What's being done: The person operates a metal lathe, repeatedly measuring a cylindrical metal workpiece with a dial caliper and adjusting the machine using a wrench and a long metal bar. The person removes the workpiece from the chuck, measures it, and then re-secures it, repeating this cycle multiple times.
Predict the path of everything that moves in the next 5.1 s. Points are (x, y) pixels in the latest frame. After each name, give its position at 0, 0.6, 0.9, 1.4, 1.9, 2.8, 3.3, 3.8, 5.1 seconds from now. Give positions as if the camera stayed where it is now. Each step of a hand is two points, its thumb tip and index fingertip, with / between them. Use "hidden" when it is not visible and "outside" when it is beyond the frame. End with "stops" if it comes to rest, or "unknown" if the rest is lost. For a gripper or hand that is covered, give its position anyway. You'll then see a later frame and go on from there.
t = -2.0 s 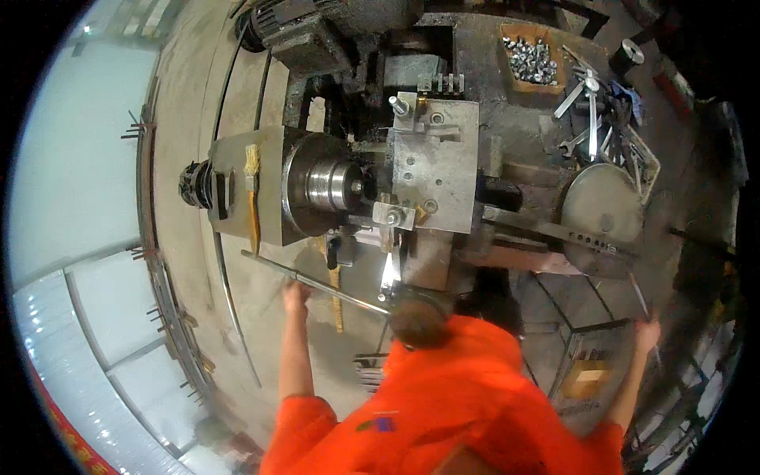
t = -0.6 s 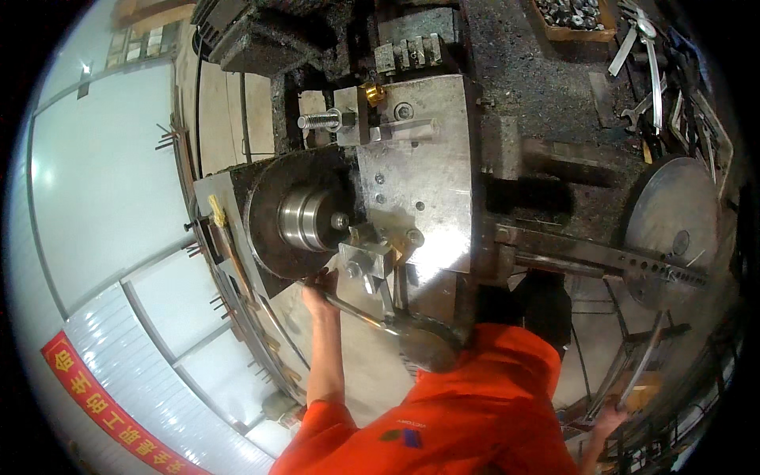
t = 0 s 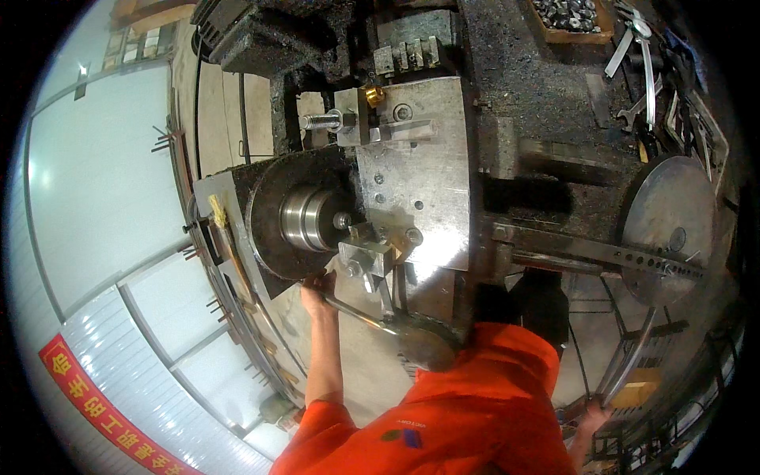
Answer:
steel feed lever with round hub: (350, 310) (350, 309) (350, 308) (352, 308) (352, 308) (351, 307) (351, 307) (353, 307) (333, 300)
steel lathe tool slide: (414, 178) (413, 177) (413, 176) (413, 176) (412, 177) (412, 175) (412, 175) (412, 174) (431, 181)
left hand: (312, 268)/(315, 267) (312, 269)/(313, 267) (312, 269)/(314, 266) (311, 268)/(313, 265) (310, 269)/(314, 267) (313, 270)/(316, 268) (311, 269)/(315, 267) (313, 270)/(315, 268) (370, 245)/(357, 241)
right hand: (598, 399)/(599, 397) (594, 401)/(593, 401) (590, 399)/(592, 401) (588, 400)/(589, 404) (589, 402)/(587, 405) (585, 397)/(587, 401) (583, 397)/(588, 403) (590, 391)/(590, 396) (675, 349)/(688, 332)

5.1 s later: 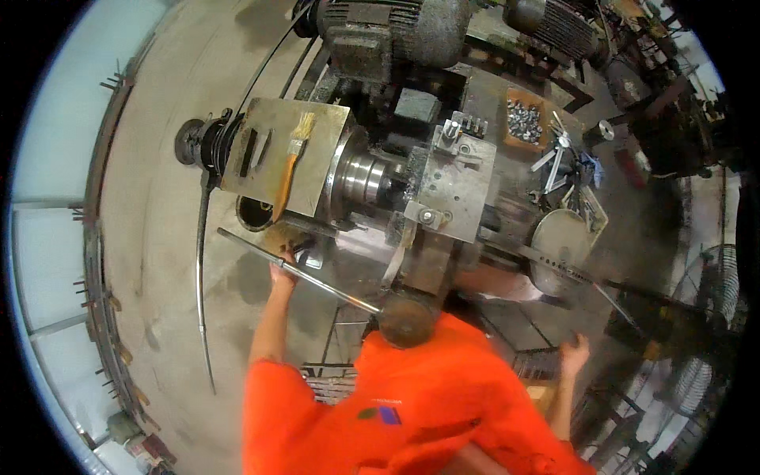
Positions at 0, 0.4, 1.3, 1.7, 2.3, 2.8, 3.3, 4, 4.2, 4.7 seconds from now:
small cylindrical metal workpiece: hidden hidden (413, 171) (424, 188) (440, 215) (452, 236) (455, 239) (458, 233) (461, 229) (470, 249)
dial caliper: (558, 154) (558, 154) (558, 154) (558, 154) (558, 154) (558, 154) (554, 146) (578, 137) (610, 150) (587, 250)
long steel chuck clamping bar: (201, 291) (201, 291) (201, 291) (206, 273) (250, 338) stops
left hand: (306, 252)/(291, 246) (319, 257)/(315, 256) (190, 305)/(186, 300) (207, 329)/(210, 331) (272, 315)/(256, 300) (512, 262)/(518, 245) (542, 264)/(532, 243) (533, 264)/(524, 241) (528, 269)/(522, 246) (523, 296)/(521, 268)
right hand: (568, 346)/(576, 334) (544, 315)/(546, 299) (409, 197)/(403, 184) (386, 198)/(385, 189) (435, 234)/(434, 229) (554, 271)/(543, 260) (542, 168)/(539, 167) (565, 152)/(562, 154) (586, 195)/(580, 186) (588, 290)/(574, 264)

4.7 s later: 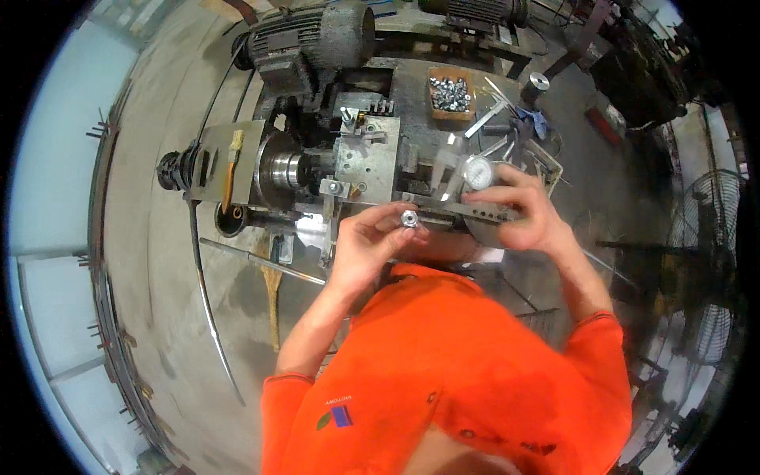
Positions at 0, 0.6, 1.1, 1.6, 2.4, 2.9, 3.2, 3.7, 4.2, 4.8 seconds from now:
small cylindrical metal workpiece: (408, 218) (416, 236) (414, 241) (414, 241) (413, 233) (413, 233) (416, 231) (417, 232) (420, 233) (426, 236)
dial caliper: (477, 177) (456, 202) (455, 210) (455, 211) (454, 203) (453, 203) (454, 203) (455, 201) (456, 205) (460, 210)
left hand: (412, 232)/(412, 209) (413, 249)/(421, 227) (411, 256)/(420, 236) (415, 256)/(419, 230) (412, 245)/(419, 227) (412, 245)/(421, 227) (415, 245)/(419, 220) (415, 244)/(421, 221) (417, 246)/(424, 226) (424, 248)/(432, 226)
right hand: (506, 222)/(477, 198) (496, 249)/(461, 225) (504, 257)/(491, 250) (495, 250)/(486, 240) (492, 247)/(486, 232) (491, 246)/(488, 234) (491, 248)/(486, 231) (492, 241)/(488, 230) (493, 242)/(494, 231) (495, 246)/(497, 232)

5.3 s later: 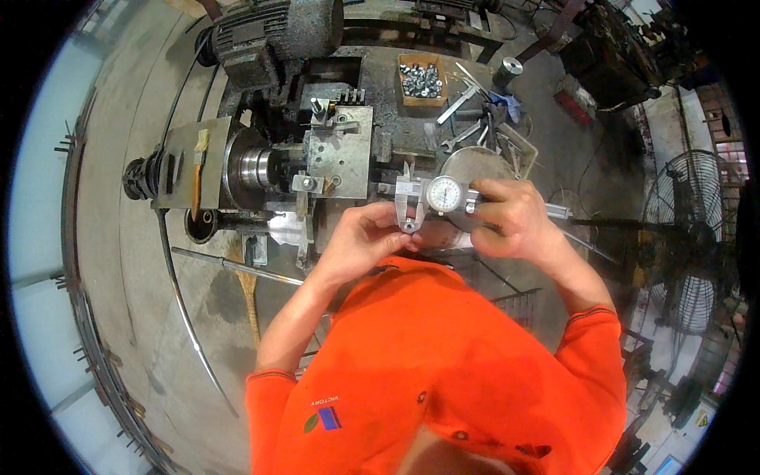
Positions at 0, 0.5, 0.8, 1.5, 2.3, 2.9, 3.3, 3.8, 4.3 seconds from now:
small cylindrical metal workpiece: (410, 223) (411, 221) (411, 223) (360, 209) (363, 190) (348, 205) (332, 179) (315, 151) hidden
dial caliper: (445, 196) (448, 190) (449, 173) (442, 87) (426, 78) stops
long steel chuck clamping bar: (185, 317) (185, 317) (185, 317) (185, 317) (185, 317) (185, 317) (185, 317) (185, 317) (187, 293)
right hand: (483, 230)/(485, 217) (484, 226)/(481, 213) (486, 206)/(478, 200) (445, 100)/(450, 100) (423, 94)/(426, 94) (411, 114)/(406, 111) (369, 244)/(355, 247) (298, 179)/(300, 172) (288, 166)/(296, 159)

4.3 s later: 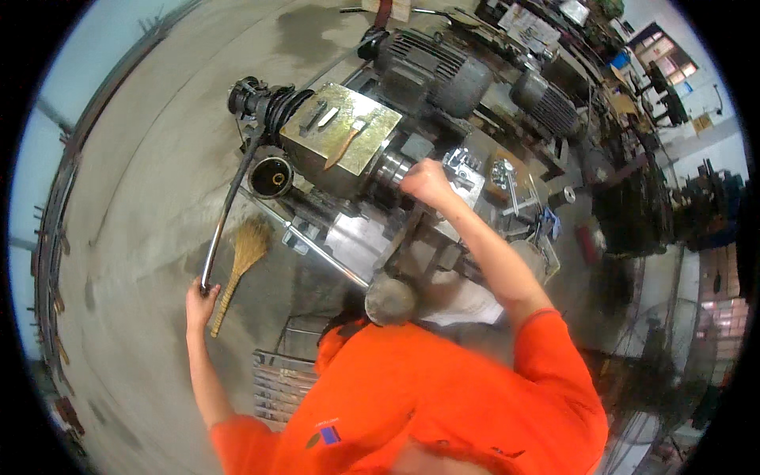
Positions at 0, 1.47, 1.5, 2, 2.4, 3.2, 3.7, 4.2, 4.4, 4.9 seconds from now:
long steel chuck clamping bar: (218, 232) (224, 198) stops
thin metal wrench: hidden hidden hidden hidden (544, 272) (461, 176) (458, 177) (449, 170) stops
left hand: (215, 288)/(206, 280) (307, 239)/(299, 226) (304, 240)/(294, 227) (310, 262)/(303, 247) (451, 142)/(446, 142) (441, 174)/(436, 174) (442, 176)/(436, 174) (442, 173)/(436, 171) (437, 172)/(433, 171) (438, 173)/(427, 170)
right hand: (409, 185)/(414, 184) (548, 257)/(549, 258) (546, 258)/(548, 259) (531, 272)/(534, 276) (550, 270)/(546, 270) (480, 196)/(475, 186) (475, 199)/(472, 186) (462, 188)/(465, 188) (459, 180)/(458, 181) (459, 179)/(459, 180)

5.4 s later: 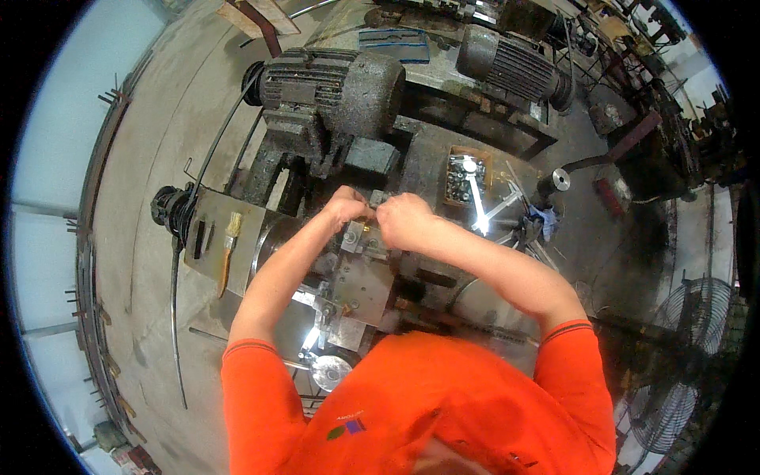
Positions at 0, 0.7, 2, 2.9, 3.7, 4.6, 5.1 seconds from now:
steel feed lever with round hub: (258, 354) (258, 354) (258, 354) (258, 354) (254, 321) (245, 317) (244, 320)
long metal lever on a large disc: (566, 360) (566, 360) (566, 360) (566, 360) (548, 379) (514, 390) (493, 399)
steel lathe tool slide: (363, 275) (363, 275) (363, 275) (363, 275) (363, 275) (361, 258) (355, 257)
thin metal wrench: (372, 208) hidden (387, 213) (533, 272) hidden hidden hidden
left hand: (372, 214)/(366, 211) (369, 208)/(360, 211) (371, 216)/(358, 210) (250, 339)/(249, 329) (232, 297)/(239, 296) (226, 302)/(227, 297) (226, 292)/(232, 290)
right hand: (390, 229)/(393, 226) (374, 224)/(377, 221) (405, 227)/(401, 224) (533, 290)/(536, 283) (537, 373)/(550, 357) (511, 424)/(518, 421) (482, 434)/(481, 440)

